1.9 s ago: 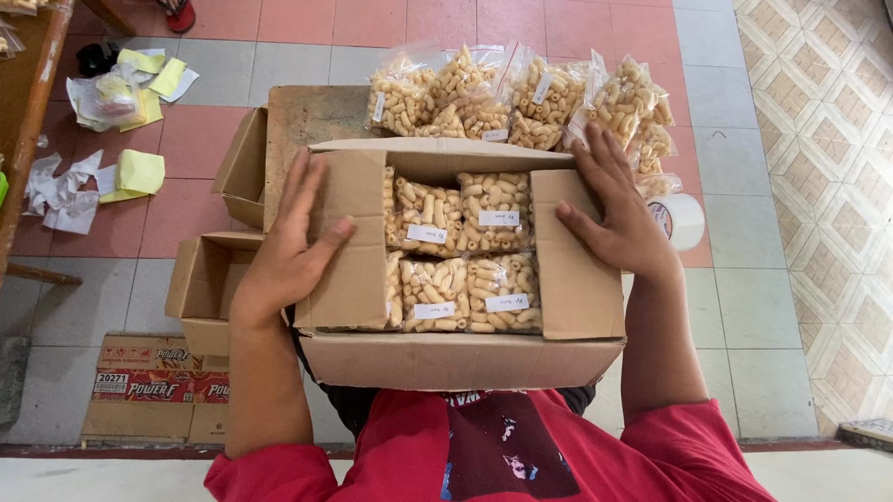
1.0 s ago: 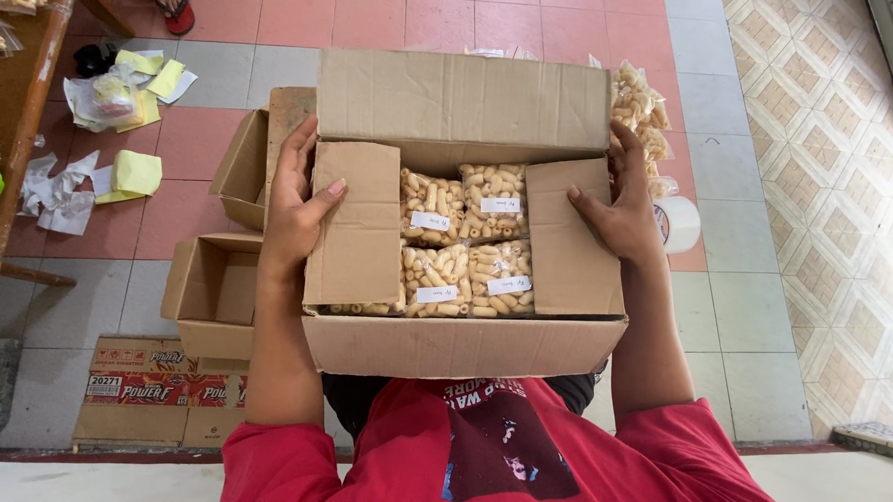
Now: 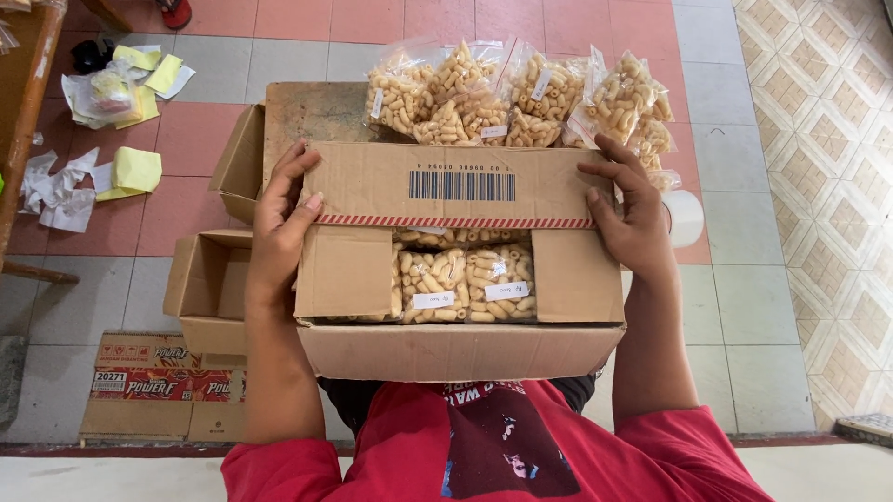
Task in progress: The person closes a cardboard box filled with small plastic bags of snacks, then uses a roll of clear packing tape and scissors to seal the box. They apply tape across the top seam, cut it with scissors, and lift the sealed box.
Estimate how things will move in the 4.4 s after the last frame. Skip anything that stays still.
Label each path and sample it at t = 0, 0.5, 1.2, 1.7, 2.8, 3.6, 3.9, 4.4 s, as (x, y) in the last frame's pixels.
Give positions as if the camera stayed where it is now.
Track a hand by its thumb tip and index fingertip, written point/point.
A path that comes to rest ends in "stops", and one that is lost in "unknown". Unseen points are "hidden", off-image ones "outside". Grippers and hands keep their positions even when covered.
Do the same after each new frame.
cardboard box with barcode, filled with snacks: (460, 251) (461, 250) (460, 251) (465, 237) stops
left hand: (317, 199)/(315, 156) (366, 239)/(363, 190) (299, 344)/(310, 264) (306, 296)/(262, 210) (396, 250)/(392, 201) (539, 303)/(514, 224) (574, 299)/(550, 225) (477, 258)/(449, 201)
right hand: (591, 192)/(583, 165) (508, 267)/(495, 197) (634, 313)/(589, 256) (617, 314)/(635, 208) (510, 265)/(491, 221) (550, 240)/(537, 193) (561, 247)/(552, 197) (559, 240)/(555, 186)

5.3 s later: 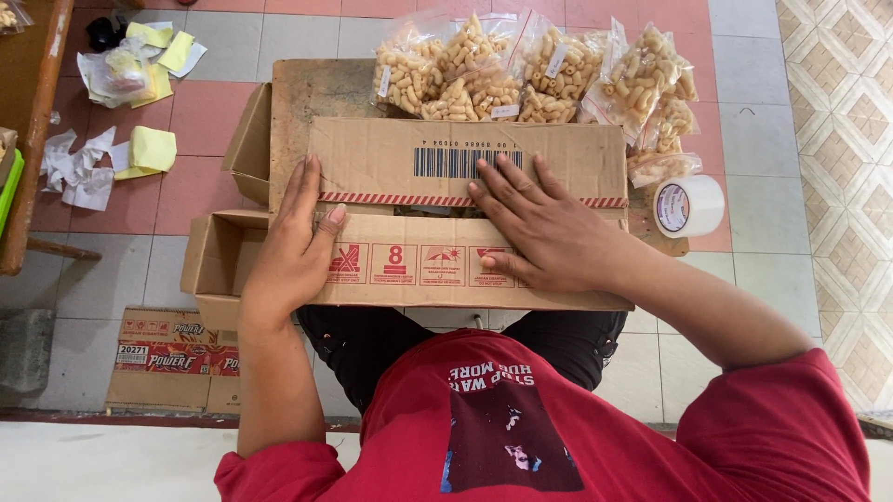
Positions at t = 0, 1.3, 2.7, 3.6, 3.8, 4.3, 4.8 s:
cardboard box with barcode, filled with snacks: (467, 213) (466, 212) (469, 178) (466, 178) (466, 178) (464, 177) (448, 182)
left hand: (338, 212)/(316, 160) (310, 206)/(292, 160) (287, 140)/(264, 85) (400, 183)/(383, 149) (398, 181)/(383, 152) (467, 191)/(445, 160) (596, 216)/(589, 162)
right hand: (481, 263)/(470, 187) (635, 206)/(634, 167) (660, 139)/(686, 92) (589, 161)/(590, 146) (591, 155)/(591, 144) (597, 147)/(591, 149) (618, 156)/(602, 155)

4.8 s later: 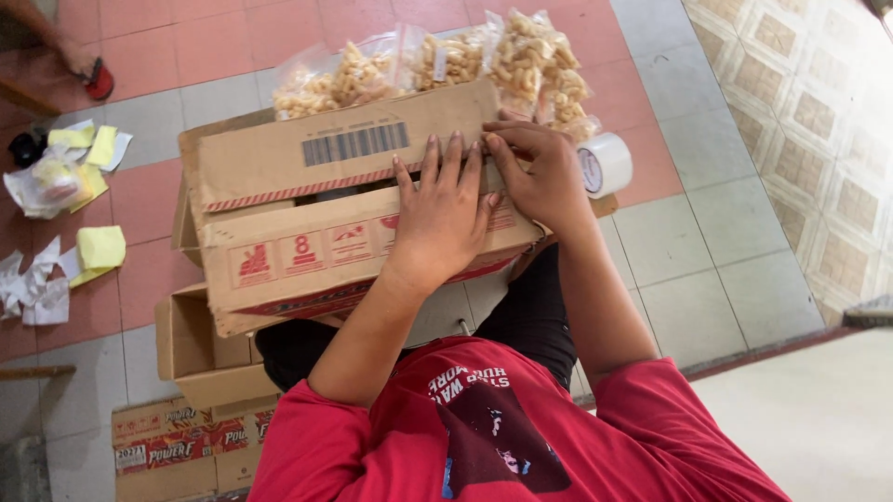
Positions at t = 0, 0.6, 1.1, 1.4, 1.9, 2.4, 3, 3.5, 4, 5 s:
roll of clear packing tape: (604, 165) (607, 158) (597, 162) (598, 163) (597, 164) (598, 160) (599, 165) (604, 153) (605, 160) (682, 163)
small plastic bag of snacks: (579, 130) (579, 130) (579, 130) (567, 110) (528, 128) (503, 137) (529, 173) stops
left hand: (495, 198)/(475, 149) (614, 216)/(619, 196) (573, 176)/(572, 158) (566, 152)/(541, 121) (539, 127)/(499, 141) (544, 147)/(524, 135) (578, 159)/(563, 163) (586, 170)/(588, 186) (584, 176)/(586, 184) (647, 181)/(660, 186)
right hand: (492, 137)/(479, 140) (596, 180)/(645, 145) (588, 190)/(614, 173) (587, 188)/(611, 177) (585, 188)/(609, 178) (586, 185)/(614, 170) (591, 185)/(614, 172) (594, 171)/(619, 161) (597, 177)/(622, 163) (682, 194)/(711, 171)

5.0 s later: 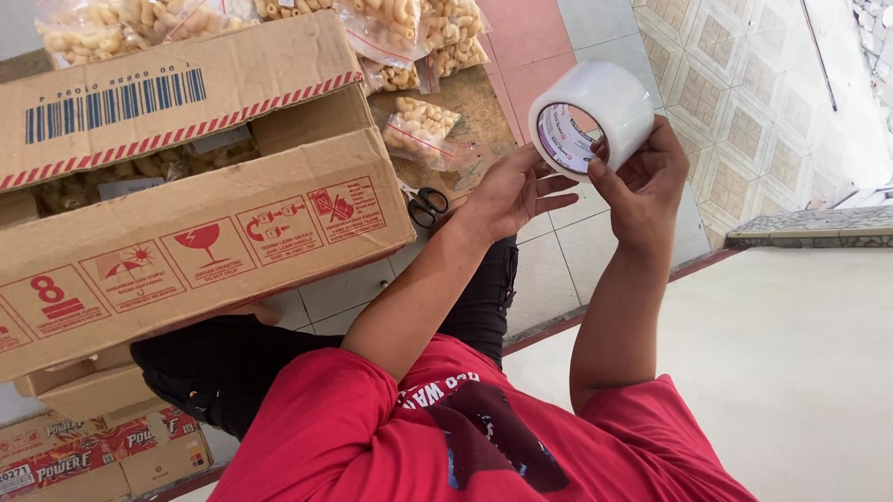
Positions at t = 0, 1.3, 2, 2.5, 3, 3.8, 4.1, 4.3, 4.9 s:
cardboard box with barcode, filled with snacks: (188, 188) (188, 188) (188, 188) (188, 188) (188, 188) (197, 202) (180, 188) (142, 191) (73, 205)
roll of clear packing tape: (590, 121) (578, 135) (572, 179) (601, 244) (150, 182) outside outside outside outside
left hand: (554, 141)/(568, 147) (554, 170)/(560, 164) (532, 198)/(542, 178) (532, 217)/(536, 181) (27, 178)/outside outside outside outside outside
right hand: (588, 165)/(620, 134) (576, 188)/(607, 151) (589, 237)/(620, 178) (626, 319)/(664, 237) (171, 271)/(87, 121) outside outside outside outside

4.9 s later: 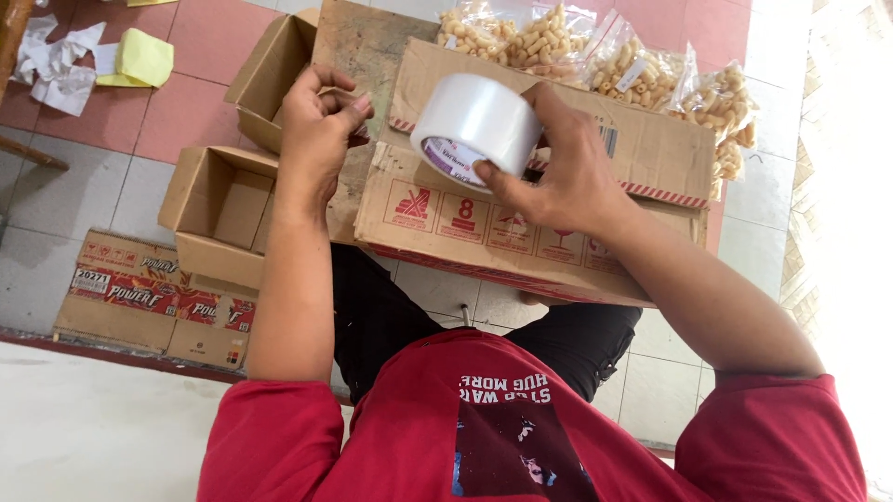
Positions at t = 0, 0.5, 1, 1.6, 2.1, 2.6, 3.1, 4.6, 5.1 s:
roll of clear packing tape: (474, 130) (473, 138) (475, 134) (487, 94) (452, 61) (447, 63) (447, 67) (445, 115) (450, 114)
left hand: (368, 99)/(352, 90) (365, 111)/(354, 101) (393, 171)/(359, 93) (394, 155)/(362, 76) (393, 169)/(338, 40) (404, 115)/(369, 64) (361, 100)/(355, 99) (379, 124)/(384, 137) (398, 164)/(400, 111)
right hand: (483, 168)/(519, 128) (485, 173)/(517, 130) (483, 171)/(518, 126) (499, 140)/(535, 85) (485, 92)/(480, 10) (478, 99)/(479, 31) (461, 97)/(472, 36) (453, 160)/(472, 101) (464, 171)/(476, 87)

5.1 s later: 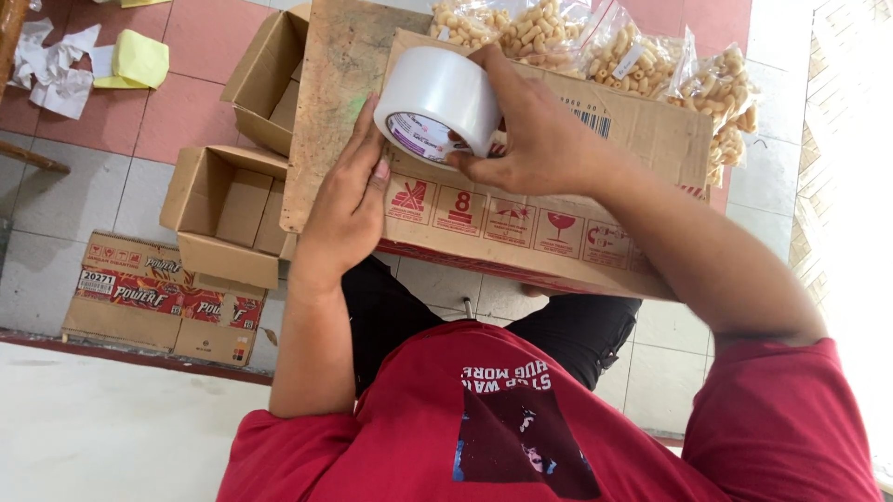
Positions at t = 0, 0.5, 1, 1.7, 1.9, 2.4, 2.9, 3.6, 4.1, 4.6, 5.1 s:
cardboard box with barcode, filled with snacks: (537, 167) (539, 172) (544, 178) (545, 174) (549, 173) (549, 172) (550, 174) (551, 175) (554, 176) (559, 178) (567, 178)
roll of clear packing tape: (437, 107) (533, 138) (529, 137) (590, 150) (619, 161) (677, 172) (690, 175) (752, 196) (752, 198) (768, 206) (741, 223)
left hand: (387, 160)/(388, 106) (379, 164)/(380, 107) (440, 143)/(431, 91) (416, 137)/(418, 90) (411, 138)/(417, 89) (410, 140)/(414, 84) (413, 138)/(415, 88) (408, 143)/(414, 86) (416, 136)/(414, 86) (417, 137)/(415, 85) (426, 127)/(414, 87)
right hand: (453, 164)/(463, 79) (561, 181)/(554, 93) (543, 177)/(567, 96) (587, 191)/(637, 98) (640, 192)/(686, 123) (700, 188)/(759, 143) (682, 203)/(756, 142) (783, 219)/(810, 158) (780, 210)/(821, 176) (798, 197)/(813, 173) (769, 227)/(777, 193)

